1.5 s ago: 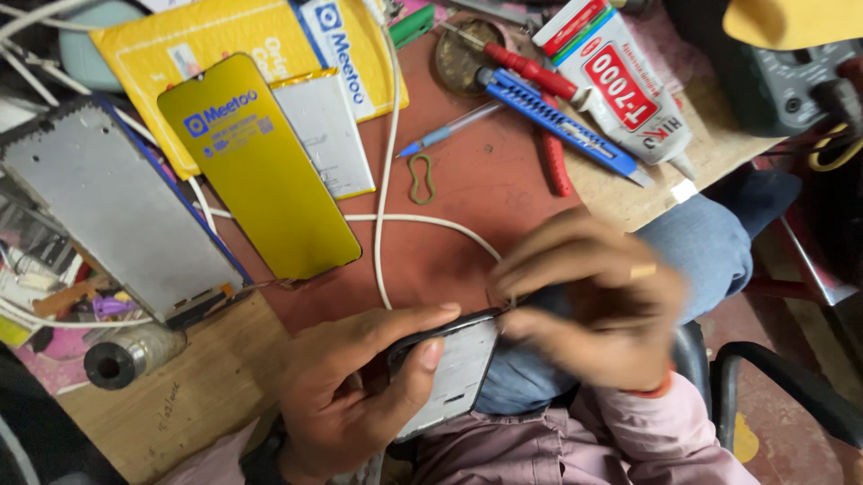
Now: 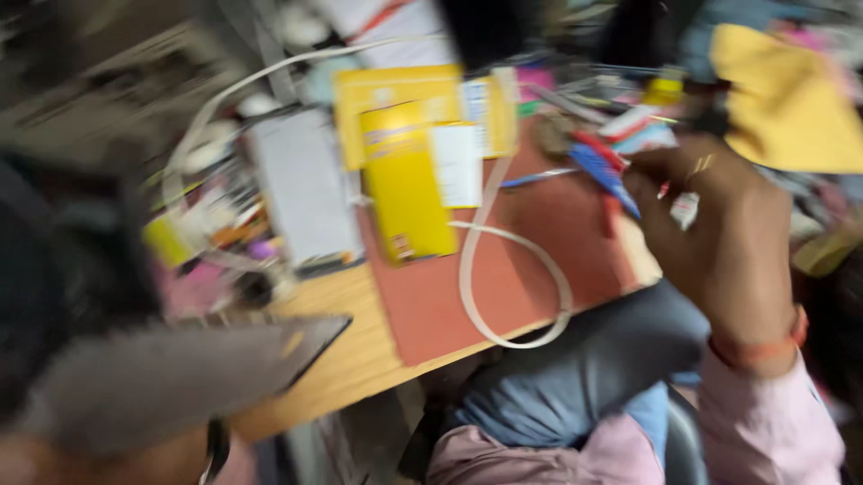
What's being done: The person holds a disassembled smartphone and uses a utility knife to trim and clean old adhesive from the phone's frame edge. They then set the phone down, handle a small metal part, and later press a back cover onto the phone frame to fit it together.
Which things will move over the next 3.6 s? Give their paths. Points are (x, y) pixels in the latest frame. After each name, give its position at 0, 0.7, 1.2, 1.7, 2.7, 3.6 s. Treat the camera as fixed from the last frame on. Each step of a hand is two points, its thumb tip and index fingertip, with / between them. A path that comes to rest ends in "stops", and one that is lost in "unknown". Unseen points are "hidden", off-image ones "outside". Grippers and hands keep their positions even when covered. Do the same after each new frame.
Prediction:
black phone frame with grey inner plate: (189, 377) (453, 341) (371, 325) (365, 311) (388, 323) (499, 392)
T-7000 glue tube: (657, 159) (675, 153) (680, 137) (667, 144) stops
yellow cleaning cloth: (792, 104) (792, 104) (792, 104) (785, 84) outside outside
left hand: (107, 391)/(70, 363) (429, 303)/(441, 274) (327, 304)/(337, 274) (326, 290)/(336, 270) (356, 307)/(364, 277) (489, 393)/(509, 374)
right hand: (634, 186)/(632, 164) (691, 201)/(739, 168) (678, 181)/(729, 164) (821, 113)/(856, 92) outside (397, 159)/(410, 81)

